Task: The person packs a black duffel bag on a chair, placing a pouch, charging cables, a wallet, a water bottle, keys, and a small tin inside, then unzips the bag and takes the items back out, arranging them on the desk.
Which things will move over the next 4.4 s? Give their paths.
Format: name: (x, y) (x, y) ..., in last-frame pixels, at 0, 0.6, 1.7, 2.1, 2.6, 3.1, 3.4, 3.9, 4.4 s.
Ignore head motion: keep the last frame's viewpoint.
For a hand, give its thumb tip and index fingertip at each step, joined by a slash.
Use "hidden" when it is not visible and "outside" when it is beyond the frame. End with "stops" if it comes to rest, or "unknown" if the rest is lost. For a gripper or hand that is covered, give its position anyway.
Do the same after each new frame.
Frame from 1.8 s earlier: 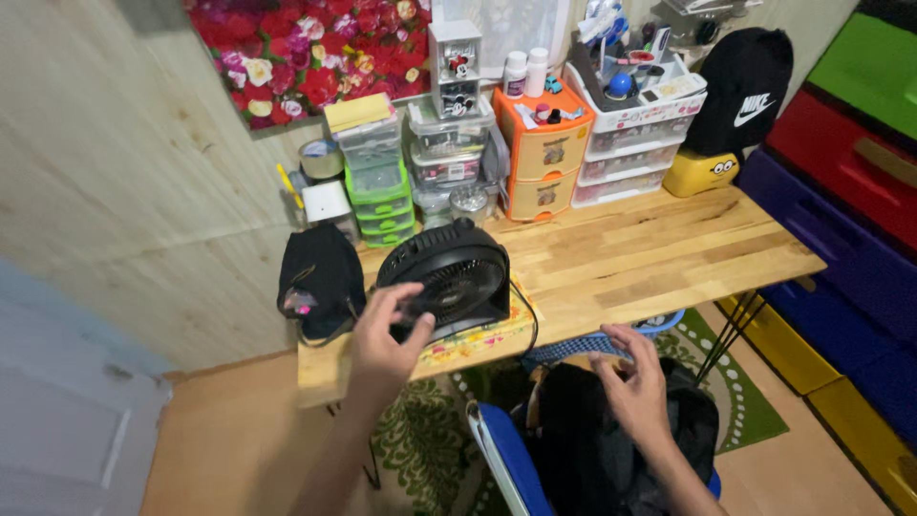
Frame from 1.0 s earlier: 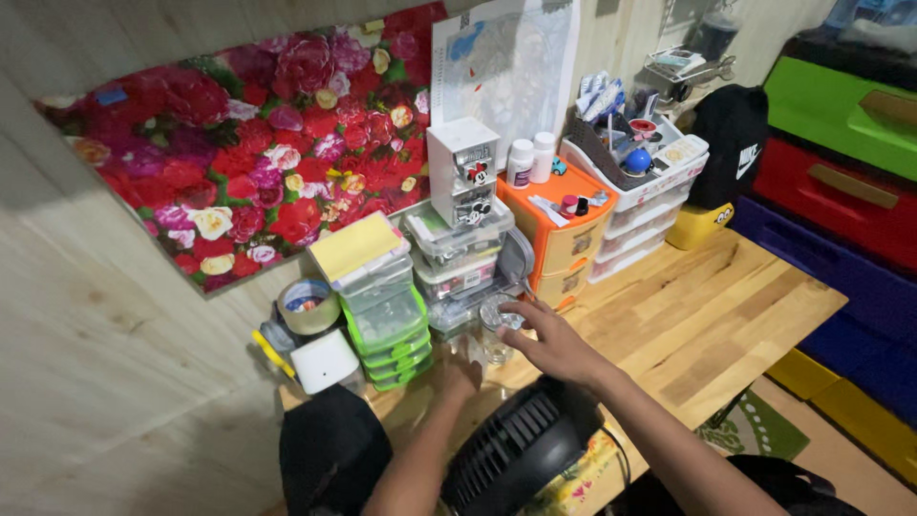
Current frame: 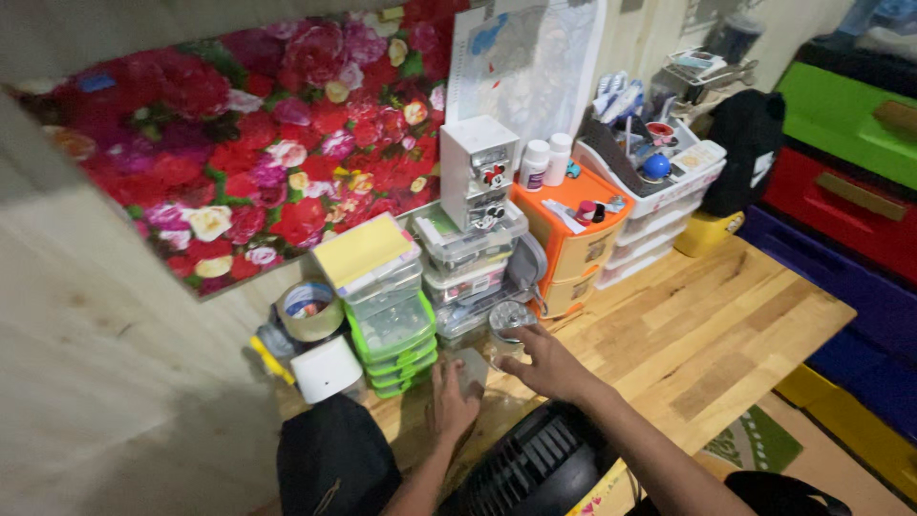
small translucent plastic box: (467, 373) (585, 407) outside outside outside outside outside outside outside
black duffel bag: (745, 497) (745, 497) (745, 497) (745, 497) outside outside stops
left hand: (478, 383)/(462, 360) (540, 382)/(528, 339) outside outside outside outside outside outside outside
right hand: (500, 363)/(505, 333) (517, 308)/(510, 280) outside outside outside outside outside outside outside

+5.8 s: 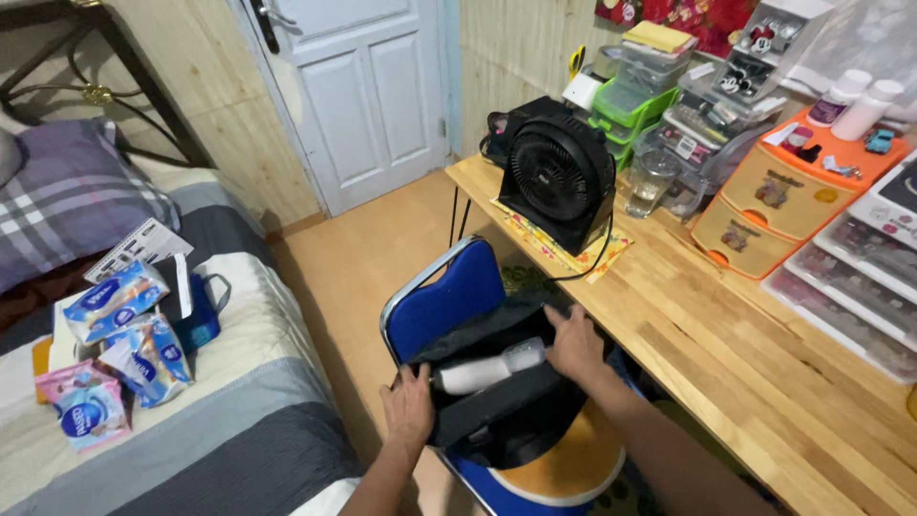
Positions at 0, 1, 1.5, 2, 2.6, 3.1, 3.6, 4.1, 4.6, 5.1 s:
left hand: (419, 385)/(421, 364) (436, 365)/(431, 297) (438, 370)/(438, 313) (582, 331)/(577, 266) outside unknown
right hand: (554, 351)/(548, 309) (569, 350)/(563, 297) (535, 352)/(536, 305) (663, 336)/(682, 309) outside unknown

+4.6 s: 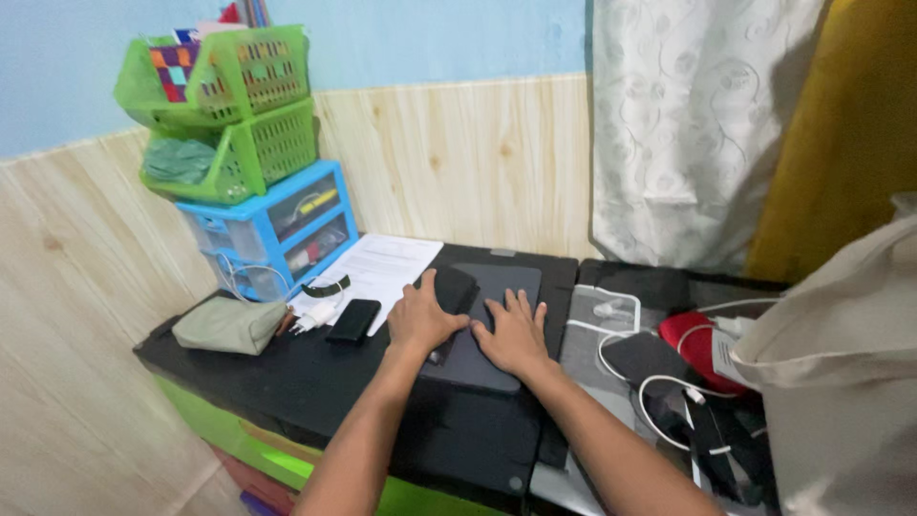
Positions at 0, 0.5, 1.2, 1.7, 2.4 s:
long black wallet: (450, 298) (467, 291) (503, 301) (544, 283) (535, 289)
dark gray tablet: (484, 324) (484, 324) (465, 323) (446, 266) (471, 318)
left hand: (466, 323)/(430, 271) (471, 281)/(440, 262) (455, 296)/(456, 302) (420, 277)/(422, 257) (450, 302)/(451, 299)
right hand: (476, 325)/(490, 299) (468, 296)/(483, 272) (527, 285)/(535, 279) (578, 270)/(560, 264) (569, 265)/(539, 268)

